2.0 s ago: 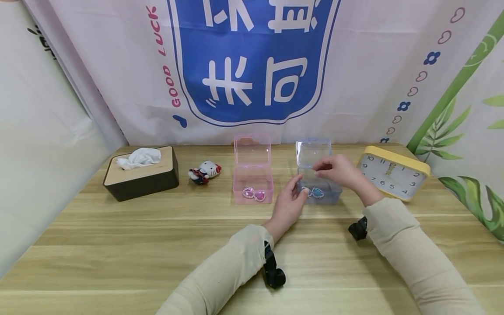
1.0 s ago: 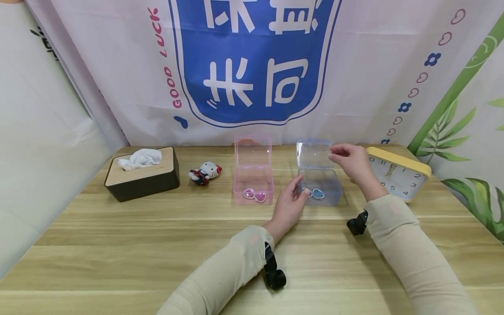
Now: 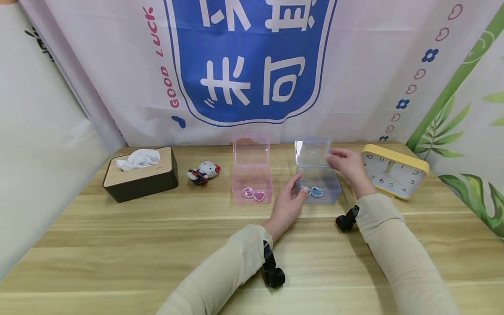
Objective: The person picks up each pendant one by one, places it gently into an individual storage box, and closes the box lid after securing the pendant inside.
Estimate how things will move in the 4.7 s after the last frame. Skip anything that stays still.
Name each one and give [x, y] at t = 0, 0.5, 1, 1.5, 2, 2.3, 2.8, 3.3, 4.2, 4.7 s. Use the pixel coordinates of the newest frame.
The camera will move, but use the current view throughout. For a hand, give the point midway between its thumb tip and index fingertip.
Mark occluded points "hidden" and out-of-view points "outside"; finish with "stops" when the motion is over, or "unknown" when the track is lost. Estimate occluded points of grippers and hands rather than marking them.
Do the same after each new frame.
right hand: [322, 152] [325, 147] [327, 145] [331, 150] [333, 158] [333, 165] [331, 169] [331, 170] [330, 178] [330, 180]

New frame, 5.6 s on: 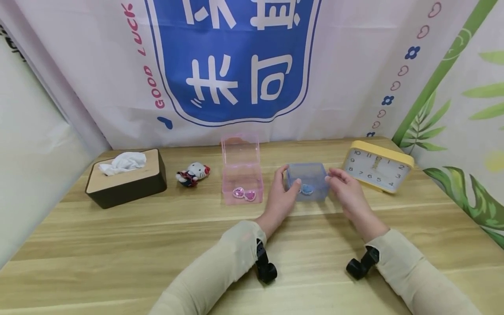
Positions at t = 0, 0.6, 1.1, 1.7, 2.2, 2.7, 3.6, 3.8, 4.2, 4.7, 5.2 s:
left hand: [286, 172] [258, 168] [229, 171] [216, 180] [220, 185] stops
right hand: [321, 172] [305, 153] [274, 149] [254, 150] [250, 148] [247, 142] [249, 147] [249, 150] [250, 158] [251, 166] [252, 171]

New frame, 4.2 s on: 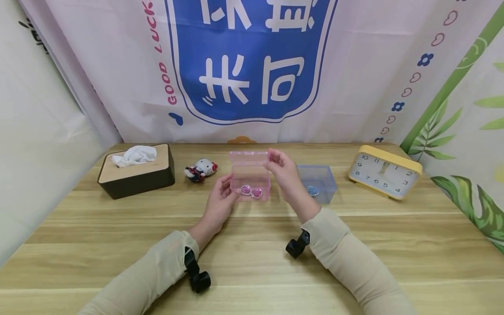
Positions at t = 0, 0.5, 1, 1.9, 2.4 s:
right hand: [259, 157] [259, 165] [259, 170] [260, 175] [261, 178]

